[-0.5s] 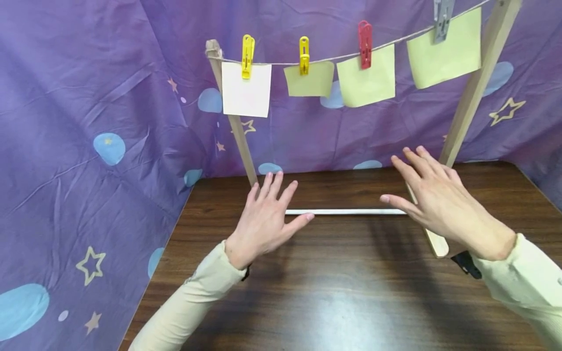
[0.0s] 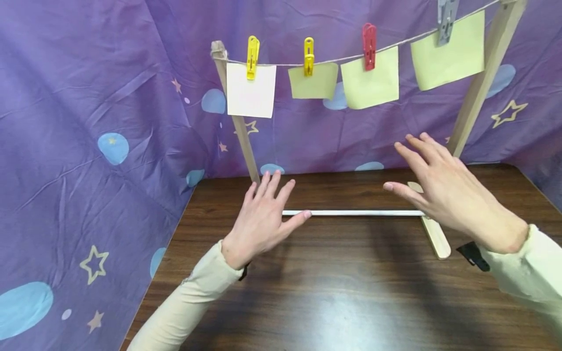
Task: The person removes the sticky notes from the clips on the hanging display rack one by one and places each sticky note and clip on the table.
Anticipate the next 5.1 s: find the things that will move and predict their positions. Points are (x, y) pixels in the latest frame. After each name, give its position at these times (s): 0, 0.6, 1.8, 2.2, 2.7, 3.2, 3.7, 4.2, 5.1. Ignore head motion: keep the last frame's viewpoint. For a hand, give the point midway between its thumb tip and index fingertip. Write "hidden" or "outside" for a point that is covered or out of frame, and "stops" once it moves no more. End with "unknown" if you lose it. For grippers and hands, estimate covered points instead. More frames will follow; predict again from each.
left hand: (308, 196) (295, 187) (259, 137) (255, 124) (266, 114) stops
right hand: (396, 166) (386, 138) (319, 94) (287, 88) (266, 63) (256, 55) (253, 51) (251, 56) (255, 50)

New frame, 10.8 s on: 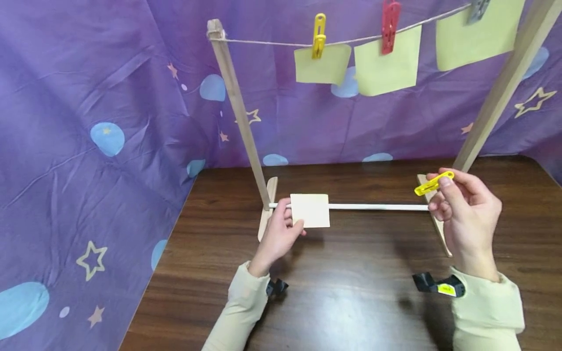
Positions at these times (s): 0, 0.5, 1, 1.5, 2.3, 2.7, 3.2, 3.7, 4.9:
pale yellow sticky note: (310, 211) (304, 214) (300, 217) (295, 223) (293, 226) stops
yellow clothespin: (434, 183) (451, 183) (447, 185) (430, 190) (389, 215) (379, 225) (374, 228) (371, 231) (370, 236)
left hand: (309, 211) (302, 211) (301, 212) (301, 224) (298, 229) (297, 230) (297, 232) (297, 235) (303, 238)
right hand: (445, 175) (461, 176) (454, 178) (433, 185) (389, 215) (379, 225) (374, 229) (371, 231) (370, 237)

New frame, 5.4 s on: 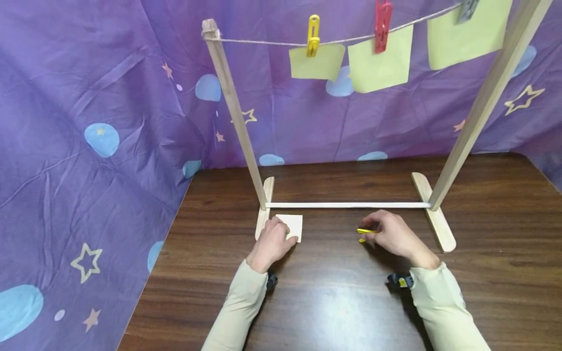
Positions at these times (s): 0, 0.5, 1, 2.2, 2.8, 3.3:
left hand: (300, 237) (301, 224) (291, 208) (281, 145) (286, 112) (295, 106)
right hand: (369, 227) (387, 202) (404, 193) (361, 87) (322, 33) (314, 32)

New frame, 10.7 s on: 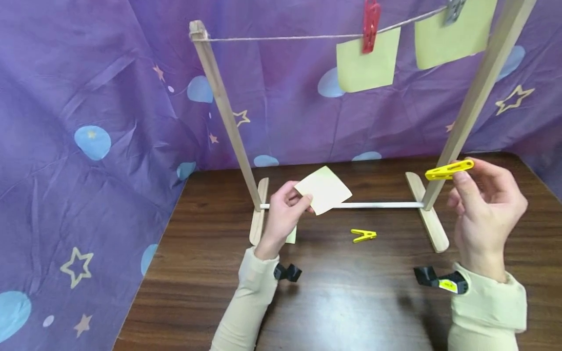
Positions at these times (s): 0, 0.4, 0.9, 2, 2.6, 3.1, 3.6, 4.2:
pale yellow sticky note: (323, 190) (326, 198) (328, 209) (326, 232) stops
yellow clothespin: (450, 170) (461, 169) (480, 172) (453, 179) (434, 188) (421, 199) (408, 214) (404, 223)
left hand: (318, 191) (320, 197) (322, 202) (324, 231) (324, 234) (324, 231) (325, 234) (328, 235)
right hand: (465, 168) (475, 167) (494, 169) (465, 176) (440, 187) (422, 197) (407, 210) (399, 220)

